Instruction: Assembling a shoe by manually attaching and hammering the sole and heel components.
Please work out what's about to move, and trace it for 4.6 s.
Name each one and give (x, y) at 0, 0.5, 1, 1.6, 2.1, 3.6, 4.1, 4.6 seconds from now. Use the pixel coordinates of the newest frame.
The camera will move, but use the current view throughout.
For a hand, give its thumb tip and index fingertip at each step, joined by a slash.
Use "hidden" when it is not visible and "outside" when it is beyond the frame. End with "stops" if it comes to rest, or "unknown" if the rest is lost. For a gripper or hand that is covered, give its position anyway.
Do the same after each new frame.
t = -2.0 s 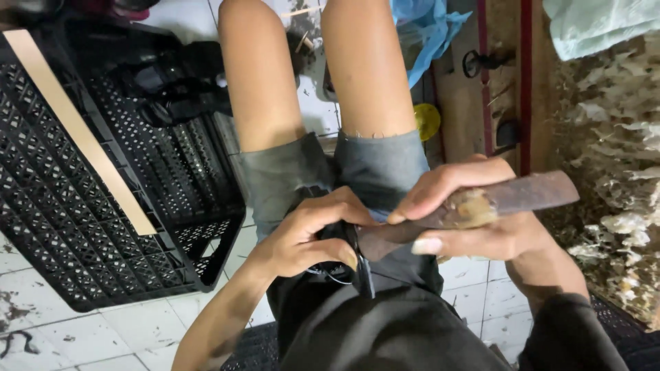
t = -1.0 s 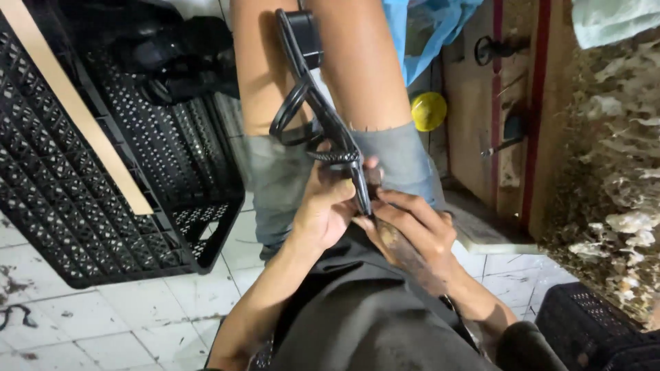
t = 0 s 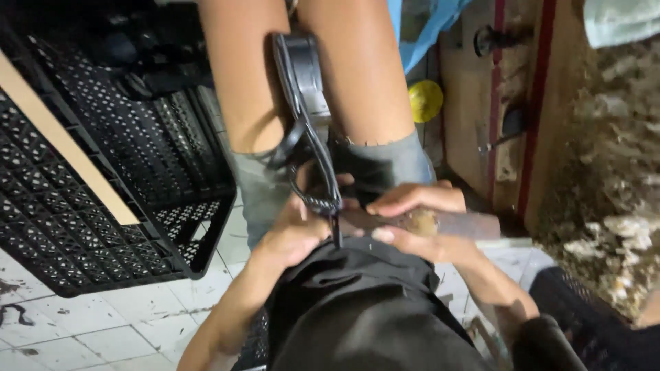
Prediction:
black strappy heeled sandal: (312, 139) (313, 134) (317, 129) (312, 124) (310, 130) (321, 174) (322, 177) (325, 177)
cobbler's hammer with black handle: (423, 222) (421, 185) (427, 198) (428, 169) (387, 117) (405, 157) (391, 150) (397, 149)
left hand: (334, 213)/(319, 160) (337, 197)/(324, 166) (345, 192)/(330, 162) (335, 172)/(324, 157) (335, 171)/(326, 165) (314, 178)/(305, 85) (312, 168)/(303, 89) (319, 169)/(308, 83)
right hand: (374, 229)/(377, 208) (380, 198)/(380, 181) (382, 209)/(389, 187) (379, 178)/(386, 159) (342, 126)/(344, 101) (365, 171)/(367, 155) (346, 167)/(347, 146) (350, 170)/(351, 148)

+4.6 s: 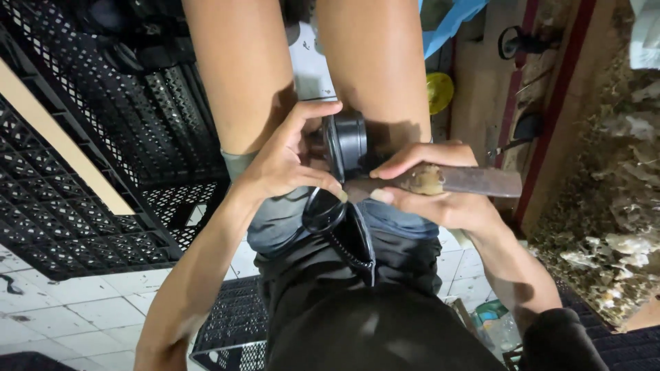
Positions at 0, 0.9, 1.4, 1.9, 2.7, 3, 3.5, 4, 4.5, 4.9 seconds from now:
black strappy heeled sandal: (345, 201) (345, 173) (339, 185) (345, 251) (338, 298) (364, 264) (335, 212) (340, 182) (348, 191) (354, 202)
cobbler's hammer with black handle: (429, 182) (447, 141) (464, 73) (583, 326) (561, 341) (560, 346) (480, 227) (437, 184) (453, 193) (461, 214)
left hand: (339, 191)/(333, 98) (341, 104)/(341, 79) (346, 144)/(334, 102) (380, 272)/(353, 186) (346, 263)/(367, 233) (337, 203)/(370, 194) (340, 156)/(348, 125) (345, 79)/(356, 86) (332, 74)/(340, 75) (353, 204)/(334, 98)
right hand: (375, 199)/(378, 177) (389, 140)/(394, 118) (401, 114)/(403, 93) (459, 335)/(462, 298) outside/(456, 306) (482, 331)/(481, 299) (425, 221)/(416, 190) (396, 164)/(385, 153) (415, 184)/(403, 160) (418, 204)/(416, 185)

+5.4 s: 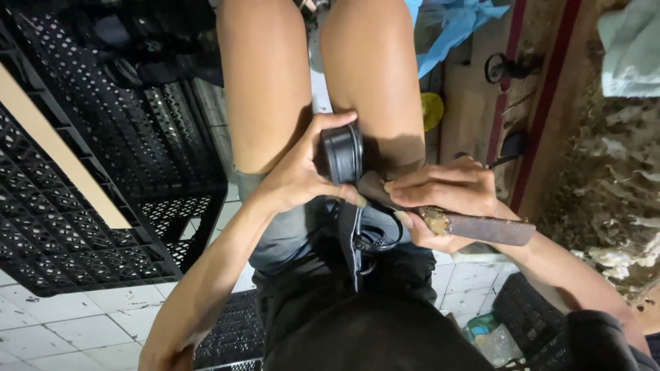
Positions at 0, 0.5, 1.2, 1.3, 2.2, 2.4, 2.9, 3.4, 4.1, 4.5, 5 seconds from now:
black strappy heeled sandal: (353, 206) (355, 204) (355, 203) (355, 203) (352, 202) (353, 200) (351, 197) (350, 202) (317, 227) (333, 206) (348, 198)
cobbler's hammer with black handle: (438, 220) (478, 234) (446, 207) (445, 216) (438, 245) (437, 244) (428, 255) (445, 242) (430, 260) (404, 267) (444, 249)
left hand: (359, 202)/(351, 113) (357, 211)/(343, 107) (358, 200)/(350, 108) (359, 202)/(343, 101) (355, 237)/(319, 108) (353, 238)/(322, 110) (356, 238)/(326, 112) (352, 209)/(314, 111) (293, 195)/(305, 180) (384, 250)/(272, 163) (362, 219)/(314, 119)
right hand: (398, 208)/(391, 198) (425, 232)/(427, 207) (397, 208)/(400, 195) (400, 212)/(402, 195) (400, 238)/(399, 224) (399, 241)/(395, 229) (389, 246)/(386, 242) (404, 238)/(407, 220) (372, 238)/(377, 225) (371, 232)/(372, 219) (396, 246)/(401, 227)

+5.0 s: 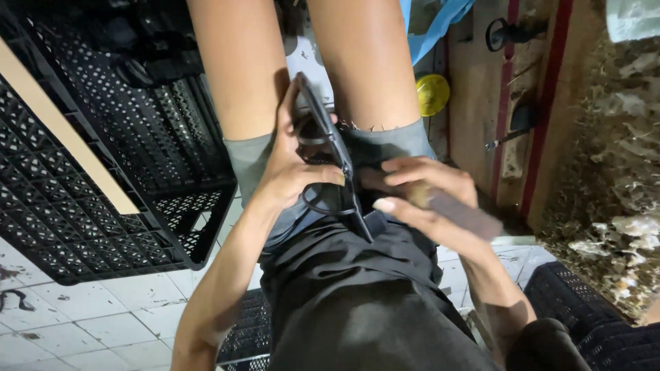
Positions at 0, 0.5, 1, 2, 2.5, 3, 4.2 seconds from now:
black strappy heeled sandal: (332, 160) (340, 160) (341, 163) (333, 154) (333, 160) (329, 182) (315, 131)
cobbler's hammer with black handle: (428, 201) (428, 176) (423, 147) (427, 148) outside hidden hidden
left hand: (345, 179)/(294, 82) (344, 177)/(311, 87) (345, 186)/(316, 92) (348, 161)/(311, 72) (332, 164)/(321, 100) (319, 179)/(307, 135) (354, 156)/(339, 122)
right hand: (380, 201)/(383, 181) (385, 186)/(388, 170) (383, 169)/(381, 152) (374, 154)/(377, 131) outside outside (360, 182)/(379, 180)

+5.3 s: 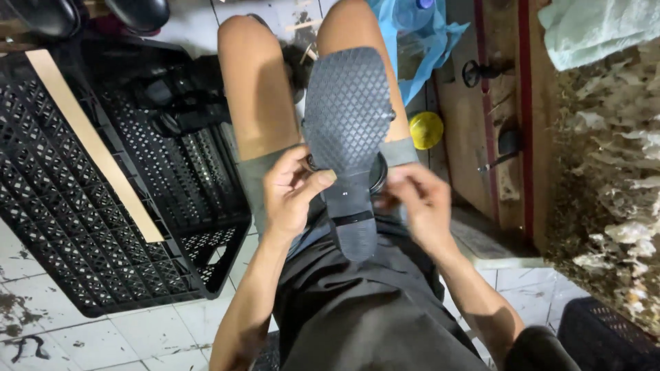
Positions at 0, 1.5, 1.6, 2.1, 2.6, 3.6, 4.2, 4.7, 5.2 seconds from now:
black strappy heeled sandal: (349, 153) (354, 180) (351, 181) (288, 146) (284, 157) (322, 114) (285, 112) (282, 97) (295, 81)
black strappy heeled sandal: (138, 12) (138, 12) (138, 12) (138, 12) (138, 12) (138, 12) (138, 12) outside outside
left hand: (337, 174)/(321, 150) (345, 190)/(332, 188) (345, 186)/(336, 191) (251, 135)/(260, 130) (243, 147)/(267, 126) (336, 122)/(329, 146) (204, 85)/(210, 81) outside outside
right hand: (389, 178)/(385, 182) (366, 186)/(364, 179) (373, 172)/(366, 173) (378, 205)/(357, 180) (352, 255)/(357, 203) (354, 177)/(363, 168) (350, 145)/(341, 112) (348, 135)/(345, 80) (354, 137)/(432, 39)

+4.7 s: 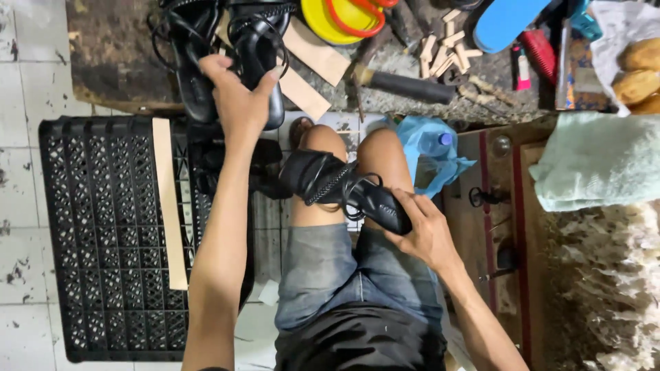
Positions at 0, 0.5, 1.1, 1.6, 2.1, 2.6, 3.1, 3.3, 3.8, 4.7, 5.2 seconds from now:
black strappy heeled sandal: (345, 193) (377, 188) (369, 243) (348, 247) (287, 244) (211, 219) (153, 168) (156, 165) (158, 166) (158, 166) hidden
black strappy heeled sandal: (258, 46) (215, 62) (347, 169) (318, 180) (197, 199) (118, 198) (77, 164) (80, 161) (93, 162) (93, 162) hidden
left hand: (275, 73)/(229, 64) (253, 90)/(230, 75) (378, 263)/(352, 181) (348, 249)/(321, 208) (265, 240)/(238, 218) (155, 216)/(152, 213) (94, 171)/(107, 175) (95, 168)/(109, 174) (163, 192)/(148, 188) (493, 240)/(506, 191) outside
right hand: (387, 229)/(395, 190) (411, 234)/(471, 186) (366, 234)/(413, 211) (329, 250)/(367, 224) (253, 268)/(246, 226) (167, 245)/(158, 205) (136, 182)/(145, 148) (138, 175)/(143, 149) (171, 207)/(159, 178) (474, 210)/(501, 179) outside

